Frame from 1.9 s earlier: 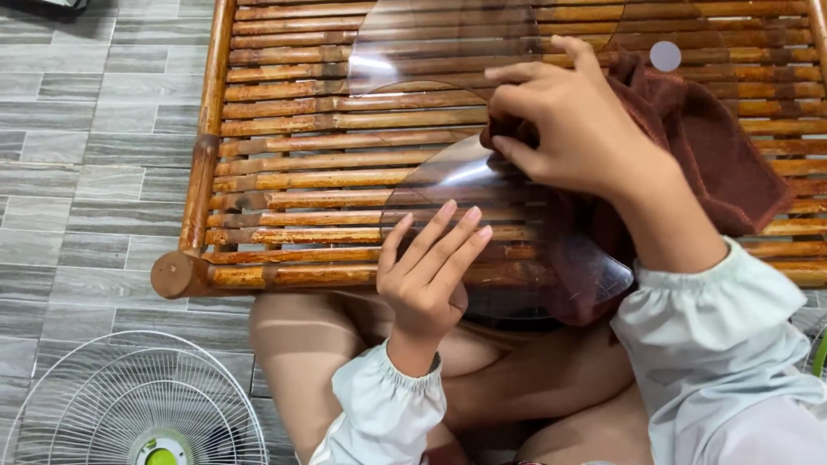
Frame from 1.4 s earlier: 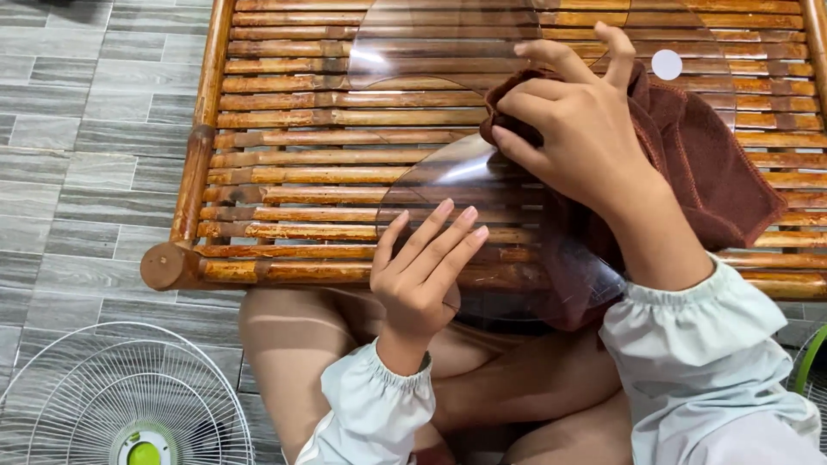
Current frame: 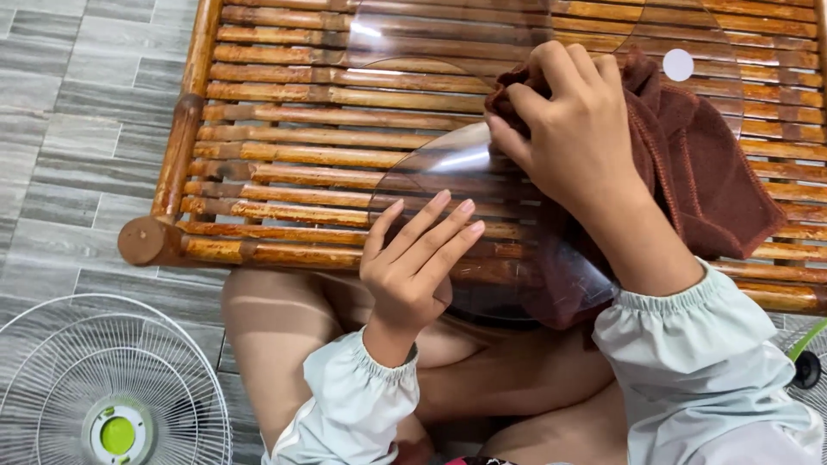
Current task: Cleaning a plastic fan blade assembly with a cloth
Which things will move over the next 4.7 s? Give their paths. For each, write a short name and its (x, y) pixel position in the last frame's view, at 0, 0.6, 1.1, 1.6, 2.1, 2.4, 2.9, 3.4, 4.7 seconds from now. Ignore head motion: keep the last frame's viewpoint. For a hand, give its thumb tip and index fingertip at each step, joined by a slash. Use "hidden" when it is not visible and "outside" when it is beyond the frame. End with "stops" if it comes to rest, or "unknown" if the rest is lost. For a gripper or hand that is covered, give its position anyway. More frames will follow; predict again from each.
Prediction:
translucent plastic fan blade assembly: (532, 110) (537, 102) (549, 96) (550, 97) (544, 103) stops
brown cloth: (653, 174) (659, 173) (667, 178) (664, 186) (657, 189) (657, 189) (655, 194) stops
right hand: (491, 115)/(517, 98) (496, 105)/(517, 98) (525, 115)/(532, 111) (525, 131)/(543, 140) (541, 142)/(531, 137) (540, 134)/(525, 122) (527, 144)/(525, 132) (533, 137)/(532, 122) (532, 146)/(526, 124)

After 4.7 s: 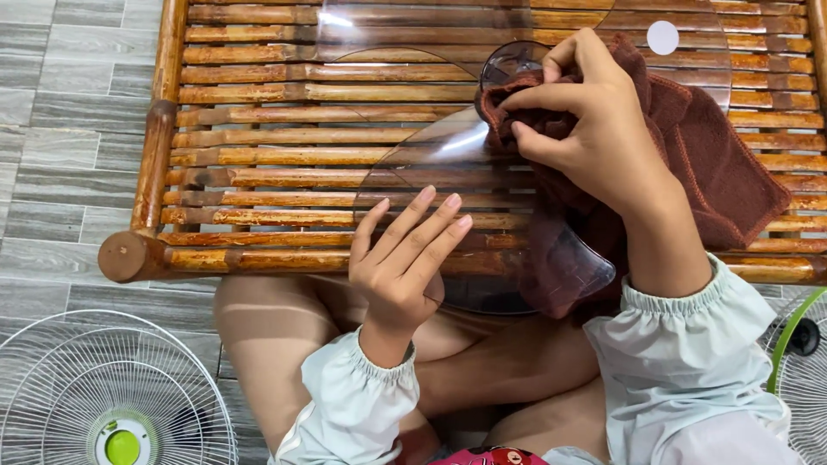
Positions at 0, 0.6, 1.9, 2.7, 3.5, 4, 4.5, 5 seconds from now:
translucent plastic fan blade assembly: (519, 83) (513, 85) (524, 92) (526, 97) (532, 96) (535, 97) (536, 99) (531, 93)
brown cloth: (640, 168) (639, 167) (622, 208) (630, 206) (629, 206) (631, 208) (639, 234) (624, 224)
right hand: (516, 129)/(508, 105) (514, 157)/(509, 112) (546, 135)/(529, 104) (559, 137)/(528, 110) (550, 99)/(563, 100) (594, 102)/(581, 24) (575, 160)/(552, 105) (557, 155)/(543, 112)

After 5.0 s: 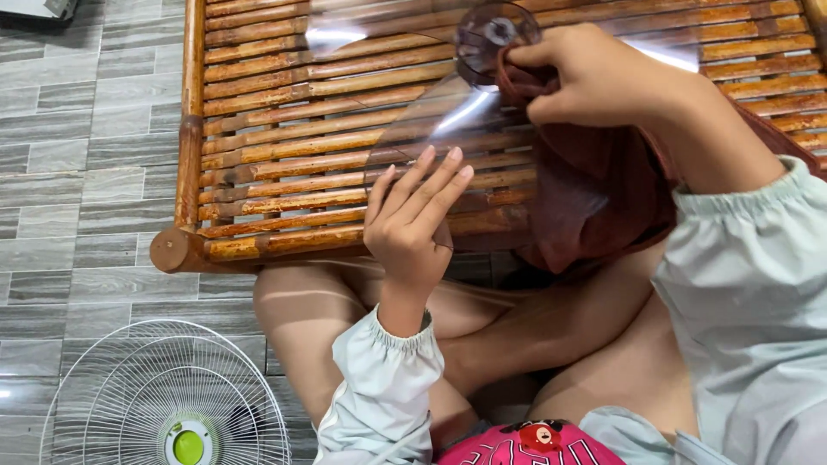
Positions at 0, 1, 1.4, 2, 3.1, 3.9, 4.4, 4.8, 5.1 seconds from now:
translucent plastic fan blade assembly: (498, 45) (500, 42) (491, 33) (491, 41) (481, 42) stops
brown cloth: (614, 165) (627, 164) (605, 148) (612, 156) (603, 154) (610, 157) (601, 160) (605, 157) (600, 147)
right hand: (540, 110)/(522, 75) (530, 83)/(511, 60) (539, 76)/(510, 57) (535, 73)/(515, 60) (531, 78)/(515, 67) (512, 88)/(511, 66) (493, 93)/(509, 59) (506, 93)/(507, 63) (545, 57)/(527, 41)

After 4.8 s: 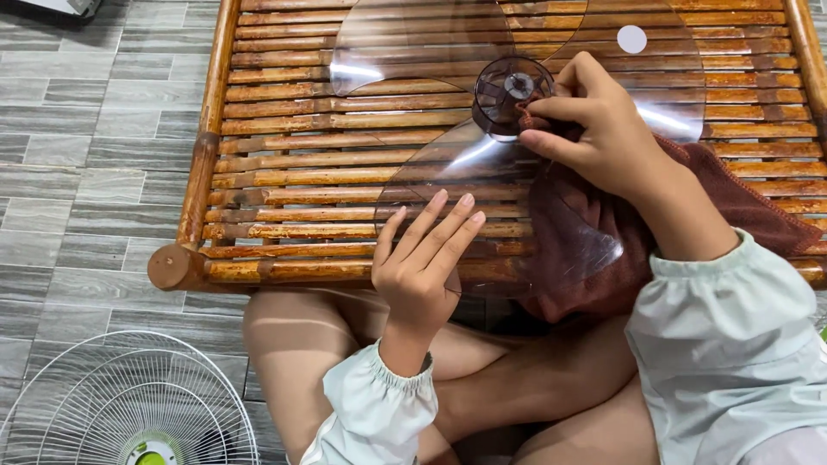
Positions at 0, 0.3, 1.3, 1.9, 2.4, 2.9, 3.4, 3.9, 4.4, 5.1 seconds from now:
brown cloth: (620, 213) (616, 202) (614, 205) (614, 207) (612, 209) (613, 214) (604, 206) stops
right hand: (526, 141)/(529, 112) (567, 110)/(551, 94) (551, 118)/(540, 100) (550, 115)/(533, 91) (550, 111)/(534, 85) (572, 104)/(547, 84) (552, 105)/(518, 84) (558, 105)/(524, 84) (542, 112)/(523, 84) (541, 119)/(517, 92)

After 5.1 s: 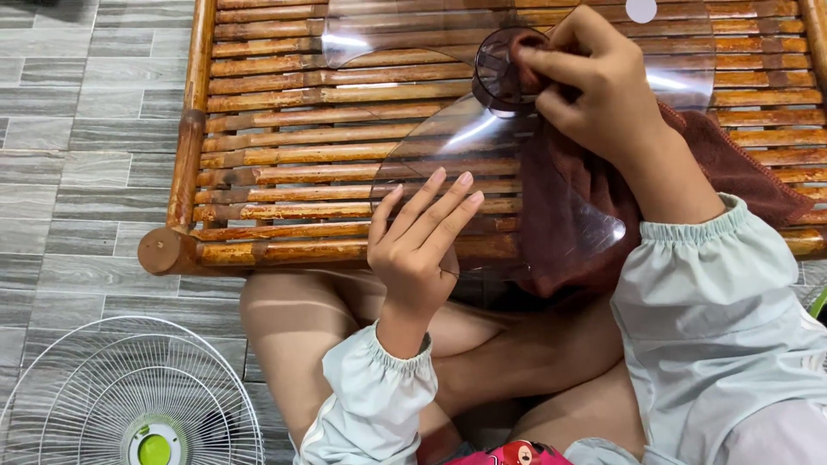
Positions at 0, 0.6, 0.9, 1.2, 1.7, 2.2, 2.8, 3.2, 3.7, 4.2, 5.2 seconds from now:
translucent plastic fan blade assembly: (514, 70) (519, 63) (521, 61) (520, 54) (504, 90) (511, 117) (525, 161) (523, 169) (531, 170) (530, 157) (536, 99)
brown cloth: (611, 178) (612, 180) (611, 179) (610, 174) (591, 135) (571, 119) (593, 154) (594, 155) (594, 165) (592, 152) (621, 182)
left hand: (458, 212)/(482, 194) (453, 210)/(483, 189) (455, 204)/(483, 187) (457, 205)/(481, 187) (464, 221)/(476, 212) (473, 251)/(478, 242) (476, 270)/(482, 254) (473, 279)/(477, 264) (476, 276)/(481, 260) (479, 271)/(484, 254) (490, 245)/(510, 226)
right hand: (543, 83)/(518, 53) (538, 89)/(513, 44) (543, 73)/(545, 54) (567, 78)/(557, 28) (556, 101)/(540, 36) (574, 117)/(541, 82) (592, 173)/(583, 169) (593, 182)/(582, 166) (594, 194)/(589, 162) (573, 173)/(562, 157) (559, 109)/(529, 79)

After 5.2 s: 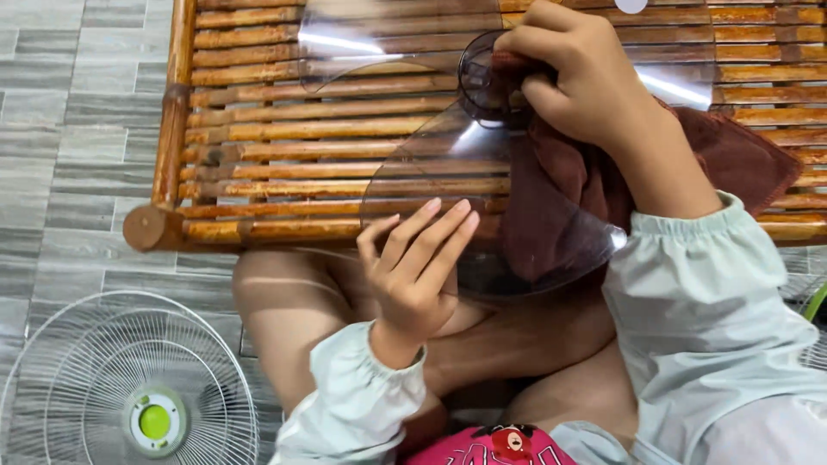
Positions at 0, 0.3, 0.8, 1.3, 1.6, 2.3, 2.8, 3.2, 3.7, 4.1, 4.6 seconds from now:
translucent plastic fan blade assembly: (503, 76) (502, 68) (475, 71) (464, 75) (472, 66) (476, 64) (468, 69) (459, 90) (465, 90) (466, 85) (463, 91)
brown cloth: (603, 165) (602, 176) (594, 186) (589, 181) (590, 162) (589, 155) (583, 152) (579, 190) (618, 212) (613, 201) (564, 140)
left hand: (456, 245)/(477, 224) (456, 328)/(463, 331) (443, 269)/(427, 270) (435, 275)/(414, 276) (463, 348)/(488, 335) (409, 190)/(427, 159) (404, 196)/(422, 166) (396, 199)/(416, 173) (398, 211)/(417, 181) stops
right hand: (534, 83)/(497, 50) (549, 72)/(510, 33) (528, 76)/(484, 42) (513, 79)/(472, 55) (510, 72)/(470, 46) (526, 60)/(482, 43) (545, 30)/(495, 15) (456, 83)/(419, 64) (555, 123)/(503, 109) (557, 88)/(522, 51) outside

